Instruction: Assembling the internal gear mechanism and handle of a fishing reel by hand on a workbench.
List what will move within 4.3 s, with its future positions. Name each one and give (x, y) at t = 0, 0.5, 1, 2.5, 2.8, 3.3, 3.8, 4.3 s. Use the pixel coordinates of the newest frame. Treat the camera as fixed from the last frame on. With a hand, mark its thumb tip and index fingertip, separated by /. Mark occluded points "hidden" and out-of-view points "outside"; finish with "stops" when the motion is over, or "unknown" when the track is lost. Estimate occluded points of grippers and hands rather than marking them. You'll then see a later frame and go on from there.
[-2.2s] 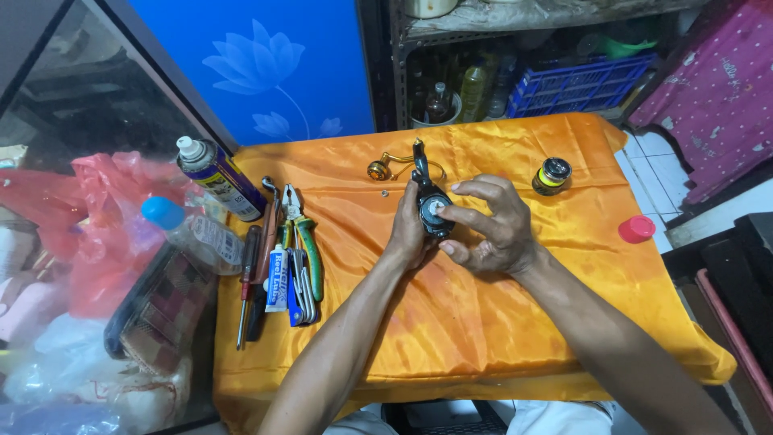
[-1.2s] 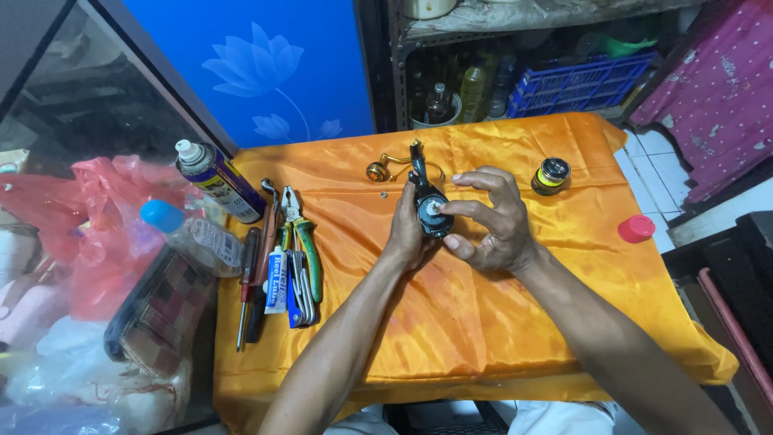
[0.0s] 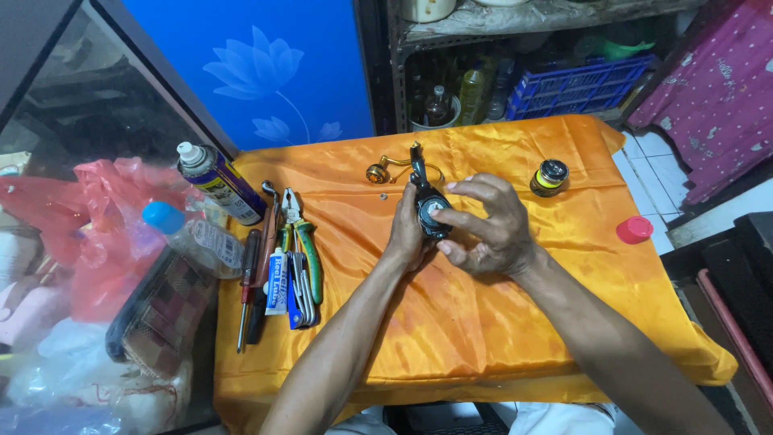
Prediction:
right hand: (441, 246)/(435, 216) (436, 249)/(431, 217) (440, 247)/(435, 215) (453, 240)/(440, 210) (448, 246)/(434, 217) (449, 246)/(438, 216) (456, 240)/(438, 208) (493, 205)/(443, 192)

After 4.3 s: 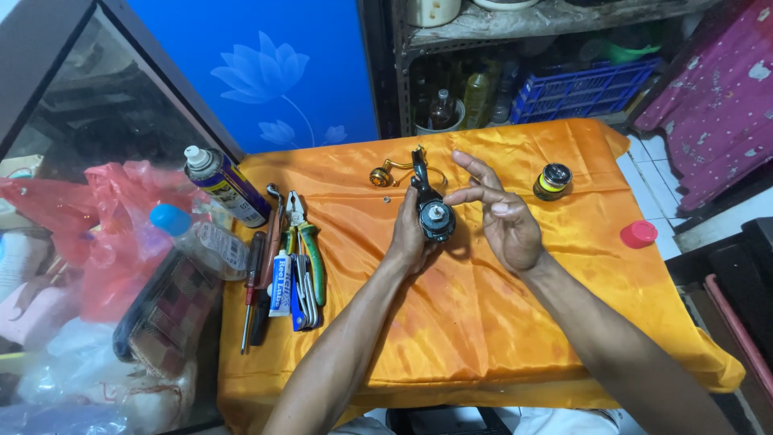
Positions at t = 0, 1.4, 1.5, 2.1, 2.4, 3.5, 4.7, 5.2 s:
right hand: (494, 209)/(444, 195) (455, 248)/(441, 209) (456, 248)/(443, 212) (456, 247)/(443, 222) (459, 246)/(446, 221) (459, 244)/(448, 219) (462, 245)/(450, 220) (461, 243)/(445, 205)

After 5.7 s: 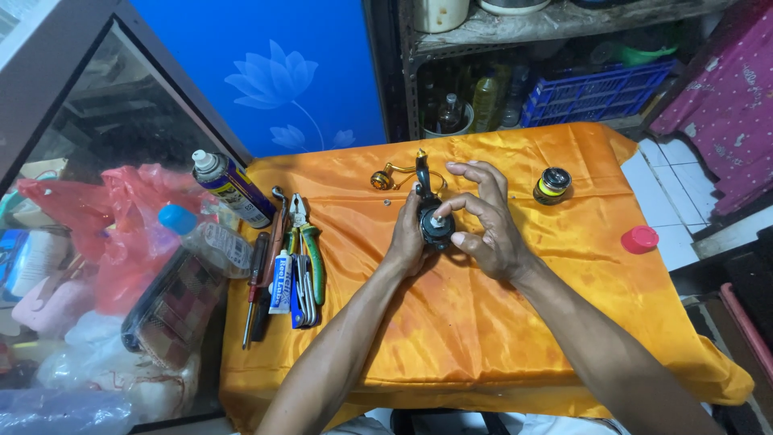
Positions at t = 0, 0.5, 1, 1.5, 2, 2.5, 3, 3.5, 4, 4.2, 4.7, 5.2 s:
right hand: (452, 241)/(437, 215) (447, 250)/(435, 223) (449, 247)/(434, 223) (450, 243)/(437, 218) (441, 247)/(428, 222) (446, 245)/(434, 219) (462, 240)/(437, 211) (459, 243)/(434, 211) (455, 249)/(434, 208) (454, 252)/(431, 211) (453, 252)/(432, 223) (463, 220)/(457, 183)

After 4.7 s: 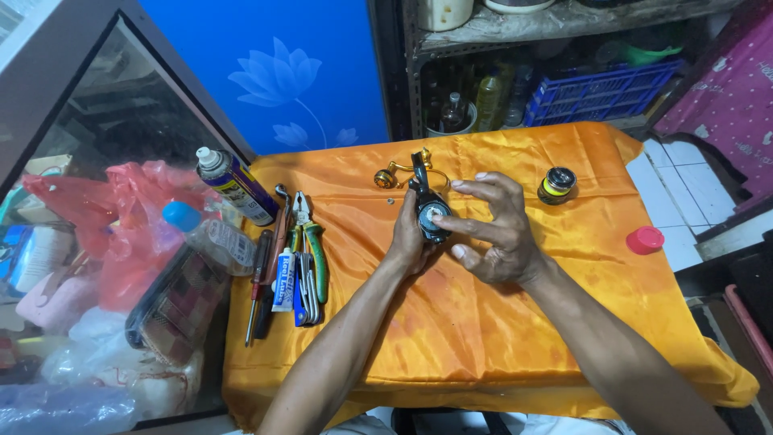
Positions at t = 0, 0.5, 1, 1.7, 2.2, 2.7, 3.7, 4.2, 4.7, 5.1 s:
black fishing reel body: (432, 215) (429, 213) (402, 208) (399, 210) (411, 213) (419, 214) (424, 216) (425, 215) (424, 215) (399, 205)
left hand: (418, 185)/(438, 197) (418, 185)/(440, 201) (377, 176)/(415, 191) (371, 181)/(410, 194) (386, 180)/(422, 198) (399, 180)/(427, 196) (400, 182)/(432, 197) (400, 182)/(430, 198) (401, 181)/(429, 199) (363, 181)/(400, 193)
right hand: (455, 252)/(434, 223) (466, 220)/(460, 183) (519, 165)/(525, 135) (457, 224)/(448, 209) (463, 215)/(456, 200) (448, 248)/(436, 223) (447, 246)/(435, 220) (447, 247)/(435, 220) (458, 243)/(449, 214) (472, 220)/(465, 191)

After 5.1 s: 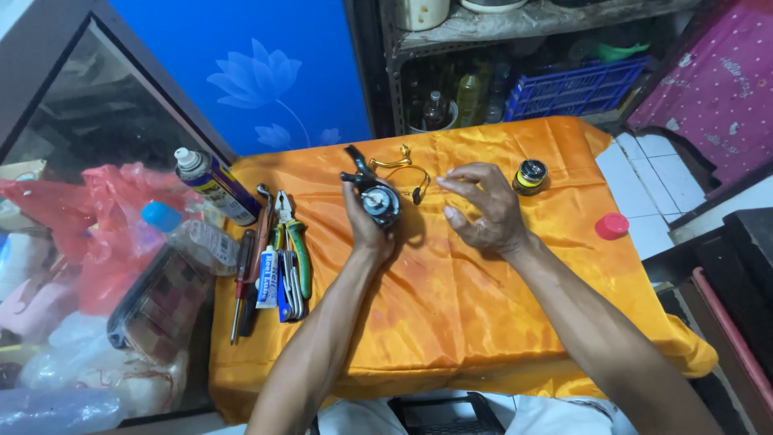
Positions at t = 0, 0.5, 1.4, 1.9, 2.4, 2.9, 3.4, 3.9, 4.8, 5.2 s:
black fishing reel body: (378, 199) (350, 198) (347, 203) (359, 243) (365, 246) (355, 248) (364, 250) (375, 245) stops
left hand: (342, 177)/(379, 187) (314, 184)/(353, 179) (313, 188)/(348, 187) (322, 226)/(365, 228) (333, 225)/(369, 229) (317, 233)/(358, 231) (326, 231)/(364, 232) (354, 226)/(376, 229) (354, 226)/(374, 242) (359, 232)/(379, 245)
right hand: (446, 210)/(438, 182) (461, 188)/(456, 163) (454, 184)/(453, 160) (469, 176)/(470, 153) (466, 178)/(470, 156) (473, 174)/(477, 152) (471, 174)/(474, 152) (465, 181)/(468, 158) (396, 280)/(388, 252) (391, 286)/(377, 258)

